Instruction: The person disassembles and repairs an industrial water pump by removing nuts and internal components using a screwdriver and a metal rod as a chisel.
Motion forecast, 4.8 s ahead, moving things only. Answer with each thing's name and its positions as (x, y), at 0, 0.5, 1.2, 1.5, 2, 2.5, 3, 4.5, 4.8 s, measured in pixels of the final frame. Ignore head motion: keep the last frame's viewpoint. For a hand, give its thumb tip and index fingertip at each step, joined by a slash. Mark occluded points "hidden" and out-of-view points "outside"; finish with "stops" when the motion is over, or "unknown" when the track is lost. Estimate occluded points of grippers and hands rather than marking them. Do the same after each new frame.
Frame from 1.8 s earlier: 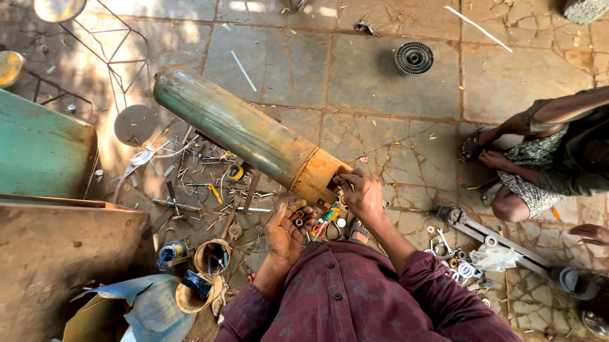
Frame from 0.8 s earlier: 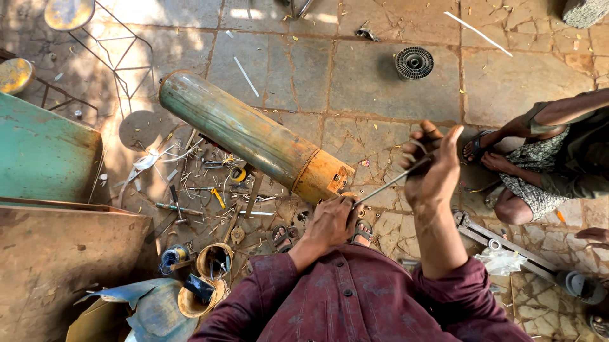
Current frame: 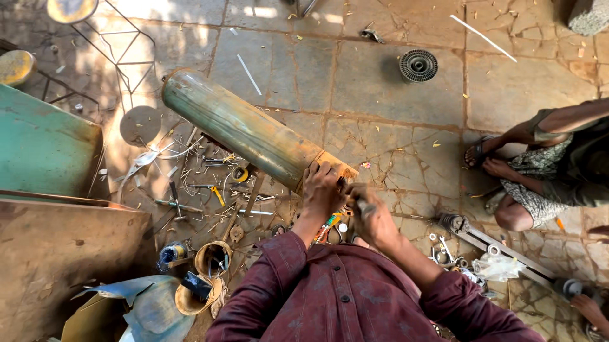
steel wrench: (360, 201) (360, 196) (376, 161) (353, 213) (361, 208) (370, 198) (376, 178) (370, 158) (354, 216)
left hand: (341, 184)/(337, 168) (345, 188)/(338, 170) (343, 189)/(339, 172) (344, 195)/(339, 176) (348, 188)/(342, 169) (347, 194)/(341, 172) (347, 192)/(340, 172) stops
right hand: (357, 193)/(355, 188) (364, 189)/(364, 193) (380, 149)/(371, 163) (373, 186)/(364, 192) (394, 169)/(376, 181) (368, 194)/(363, 194) (374, 176)/(370, 185) (392, 140)/(377, 159) (370, 213)/(362, 210)

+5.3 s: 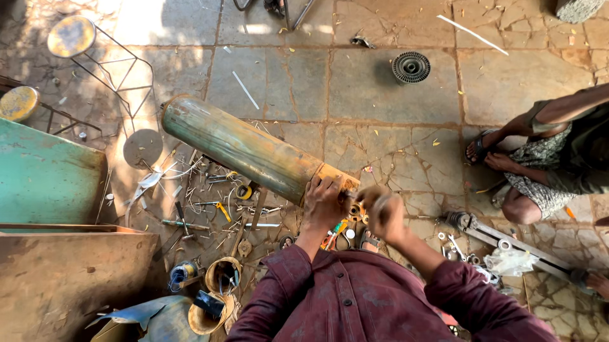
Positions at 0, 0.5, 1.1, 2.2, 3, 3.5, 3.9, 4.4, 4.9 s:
rusty cylindrical water pump: (257, 155) (253, 161) (260, 167) (254, 151) (254, 146) (250, 138) (255, 145) stops
steel wrench: (372, 201) (370, 165) (346, 229) (381, 188) (359, 180) (374, 149) (383, 144) (392, 175) (365, 188)
left hand: (347, 194)/(340, 177) (350, 194)/(340, 177) (349, 202)/(343, 186) (335, 146)/(328, 152) (344, 149)/(330, 162) (342, 146)/(333, 158) (345, 157)/(335, 160) (343, 151)/(333, 156) (341, 148)/(328, 154)
right hand: (372, 190)/(370, 197) (386, 141)/(377, 157) (330, 255)/(328, 250) (393, 172)/(386, 193) (355, 180)/(361, 198) (404, 122)/(389, 136) (413, 96)/(392, 108) (423, 150)/(408, 170) (378, 199)/(372, 216)

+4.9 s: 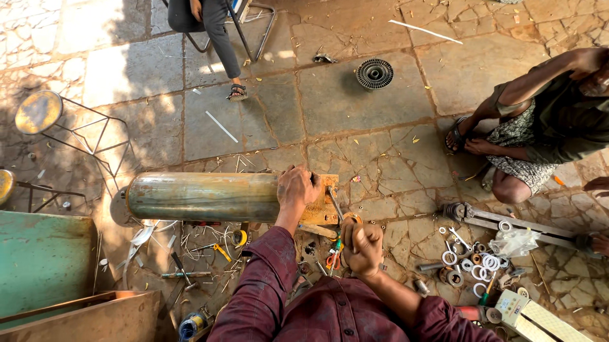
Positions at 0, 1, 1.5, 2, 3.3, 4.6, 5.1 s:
rusty cylindrical water pump: (232, 198) (223, 190) (236, 202) (231, 202) (230, 206) (230, 207) (221, 192)
steel wrench: (344, 222) (355, 153) (371, 186) (347, 205) (355, 166) (349, 209) (356, 115)
left hand: (317, 176)/(306, 184) (323, 194)/(311, 200) (320, 182)/(313, 190) (316, 173)/(307, 183) (323, 183)/(313, 187) (320, 171)/(313, 185) (330, 172)/(324, 174)
right hand: (358, 233)/(358, 248) (370, 84)/(368, 108) (404, 155)/(390, 177) (348, 209)/(359, 229) (381, 103)/(367, 125) (382, 234)/(374, 232) (364, 76)/(371, 65)

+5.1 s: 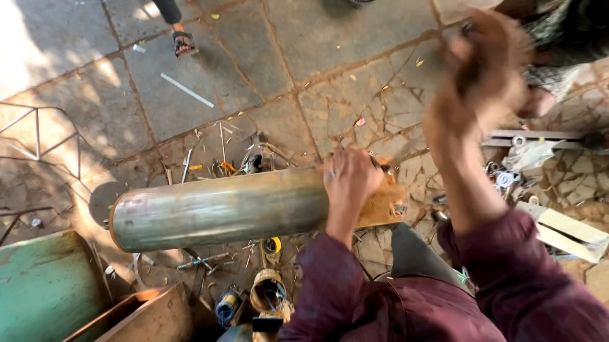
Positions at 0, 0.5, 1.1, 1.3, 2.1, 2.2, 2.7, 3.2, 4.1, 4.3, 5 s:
rusty cylindrical water pump: (255, 206) (262, 213) (264, 203) (254, 203) (285, 252) (285, 252) (285, 252) (285, 252) (285, 252) (285, 252) (282, 241)
steel wrench: (438, 119) (392, 139) (378, 120) (368, 124) (441, 251) (440, 246) (420, 194) (426, 213) (438, 250) hidden hidden
small rusty hex nut: hidden hidden hidden hidden (391, 271) (386, 264) (368, 266) (363, 272) hidden hidden hidden
left hand: (369, 159)/(360, 161) (351, 221)/(370, 221) (357, 206)/(376, 199) (345, 233)/(360, 224) (368, 254)/(385, 240) (365, 249)/(381, 237) (355, 251)/(368, 240) (349, 259)/(359, 246) (362, 255)/(383, 236) (362, 254)/(373, 234) (354, 198)/(347, 196)
right hand: (448, 69)/(455, 51) (385, 68)/(385, 89) (365, 54)/(365, 78) (378, 63)/(363, 88) (408, 274)/(398, 268) (406, 253)/(399, 248) (388, 201)/(384, 198) (386, 206)/(383, 194) (397, 270)/(391, 261) (401, 237)/(400, 226) (385, 205)/(383, 196)

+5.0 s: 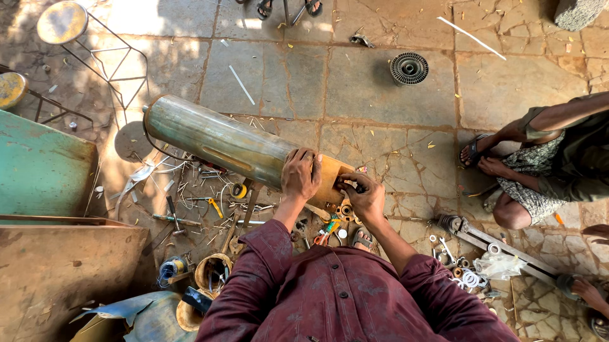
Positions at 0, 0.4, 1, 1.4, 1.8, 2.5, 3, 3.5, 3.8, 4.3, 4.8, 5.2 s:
steel wrench: hidden hidden (373, 196) (374, 199) (399, 185) (368, 183) (366, 151) (367, 181) (374, 171) (374, 180) (380, 171) (365, 189)
left hand: (319, 153)/(316, 157) (320, 153)/(315, 156) (319, 157)/(316, 161) (320, 156)/(316, 160) (336, 171)/(323, 158) (344, 184)/(335, 161) (343, 186)/(336, 165) (344, 186)/(337, 164) (345, 187)/(338, 167) (346, 191)/(338, 169) (349, 194)/(341, 171) (344, 189)/(340, 169)
right hand: (343, 183)/(344, 174) (344, 181)/(345, 173) (346, 187)/(345, 174) (345, 187)/(346, 177) (403, 154)/(398, 160) (386, 168)/(377, 170) (368, 145)/(363, 154) (368, 169)/(362, 175) (370, 170)/(367, 179) (371, 173)/(366, 179) (379, 154)/(374, 167) (365, 168)/(357, 180)

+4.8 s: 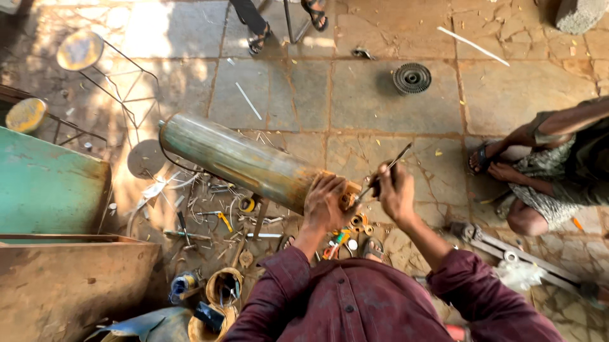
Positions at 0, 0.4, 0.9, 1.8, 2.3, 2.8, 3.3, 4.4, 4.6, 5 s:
steel wrench: (381, 176) (367, 194) (361, 214) (375, 172) (372, 166) (371, 165) (371, 195) (371, 166) (380, 187) (374, 165)
right hand: (378, 159)/(374, 172) (365, 174)/(359, 185) (355, 198)/(355, 201) (373, 165)/(369, 175) (377, 151)/(370, 168) (373, 156)/(365, 170) (370, 184)/(363, 193) (375, 150)/(368, 166) (380, 176)/(373, 185) (384, 139)/(376, 160)

